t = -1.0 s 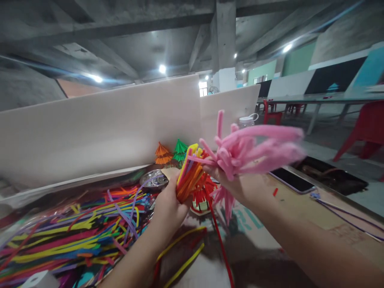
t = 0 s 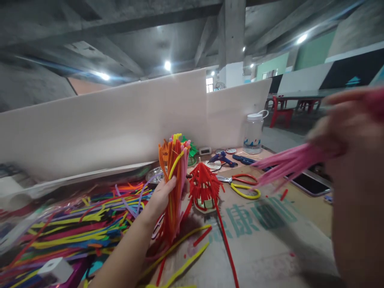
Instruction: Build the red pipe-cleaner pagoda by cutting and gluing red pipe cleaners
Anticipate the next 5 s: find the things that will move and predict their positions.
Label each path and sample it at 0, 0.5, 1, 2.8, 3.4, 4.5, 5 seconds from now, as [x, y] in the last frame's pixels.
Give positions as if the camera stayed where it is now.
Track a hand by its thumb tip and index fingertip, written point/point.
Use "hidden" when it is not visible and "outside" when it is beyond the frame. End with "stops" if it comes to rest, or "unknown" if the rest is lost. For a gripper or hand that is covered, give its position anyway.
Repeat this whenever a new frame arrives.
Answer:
pink pipe cleaner bundle: [220, 172] [210, 175] [219, 170] [239, 153] [217, 174] [213, 172] [282, 147]
multicolored pipe cleaner bundle: [173, 186] [183, 189] [178, 185] [176, 184] [180, 184] [178, 181] [168, 188]
left hand: [180, 175]/[186, 183] [188, 177]/[194, 177] [187, 176]/[187, 177] [179, 172]/[188, 176] [196, 181]/[191, 172] [194, 183]/[188, 175] [161, 164]/[178, 174]

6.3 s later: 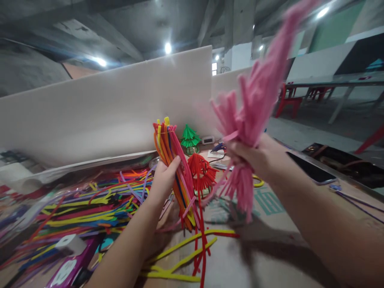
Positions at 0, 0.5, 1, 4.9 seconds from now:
pink pipe cleaner bundle: [247, 136] [204, 162] [198, 164] hidden
multicolored pipe cleaner bundle: [178, 172] [187, 184] [191, 188] [104, 184]
left hand: [182, 155]/[179, 154] [186, 159]/[189, 156] [192, 164]/[194, 164] [94, 177]/[105, 170]
right hand: [225, 141]/[232, 148] [195, 173]/[200, 178] [199, 172]/[199, 176] unknown

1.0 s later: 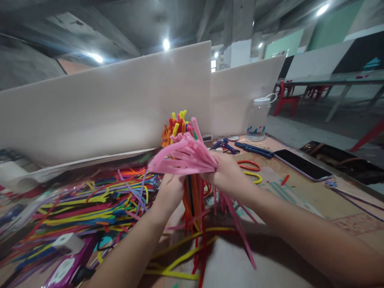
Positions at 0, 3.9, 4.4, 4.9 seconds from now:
pink pipe cleaner bundle: [197, 162] hidden hidden [204, 170]
multicolored pipe cleaner bundle: [190, 186] [101, 182] [117, 185] [117, 185]
left hand: [191, 162]/[193, 162] [92, 175]/[103, 168] [126, 172]/[127, 174] [144, 155]/[145, 156]

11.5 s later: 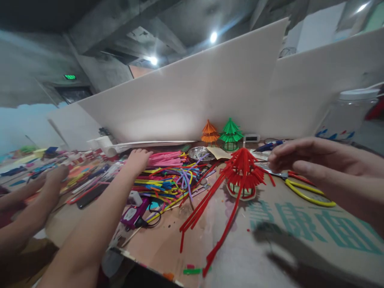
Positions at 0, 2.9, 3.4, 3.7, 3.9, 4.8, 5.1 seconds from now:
pink pipe cleaner bundle: [161, 159] [148, 163] stops
scissors with yellow and red handles: [295, 183] [302, 193] [297, 190] [299, 189] [300, 190] [305, 195] [333, 224]
long red pipe cleaner: [228, 226] [249, 221] [250, 225] [250, 226] [250, 226] [252, 226] [232, 221]
left hand: [151, 159]/[157, 153] [252, 184]/[246, 196] [250, 187]/[244, 200] [251, 187]/[245, 201] [252, 187]/[245, 201] [252, 194]/[247, 204] [242, 197]/[240, 207]
right hand: [284, 167]/[272, 161] [291, 203]/[280, 192] [286, 199]/[276, 189] [287, 198]/[279, 188] unknown

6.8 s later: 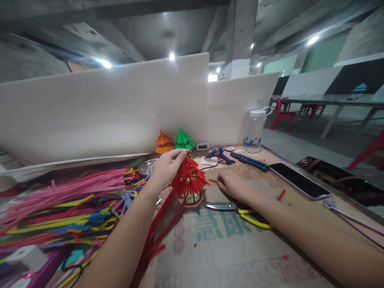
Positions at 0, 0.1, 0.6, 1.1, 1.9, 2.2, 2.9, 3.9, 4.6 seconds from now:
long red pipe cleaner: [166, 230] [166, 230] [166, 230] [166, 230] [177, 204] [181, 208] hidden [257, 164] [234, 197]
left hand: [189, 151]/[191, 154] [189, 152]/[191, 154] [180, 147]/[181, 146] [158, 181]/[162, 185] [173, 213]/[174, 216] [174, 214]/[176, 219] unknown
right hand: [219, 181]/[219, 184] [220, 181]/[220, 184] [222, 165]/[218, 165] [220, 175]/[219, 177] [217, 177]/[218, 181] [218, 177]/[219, 180] [220, 172]/[223, 177] [280, 132]/[270, 140] [216, 182]/[217, 195]

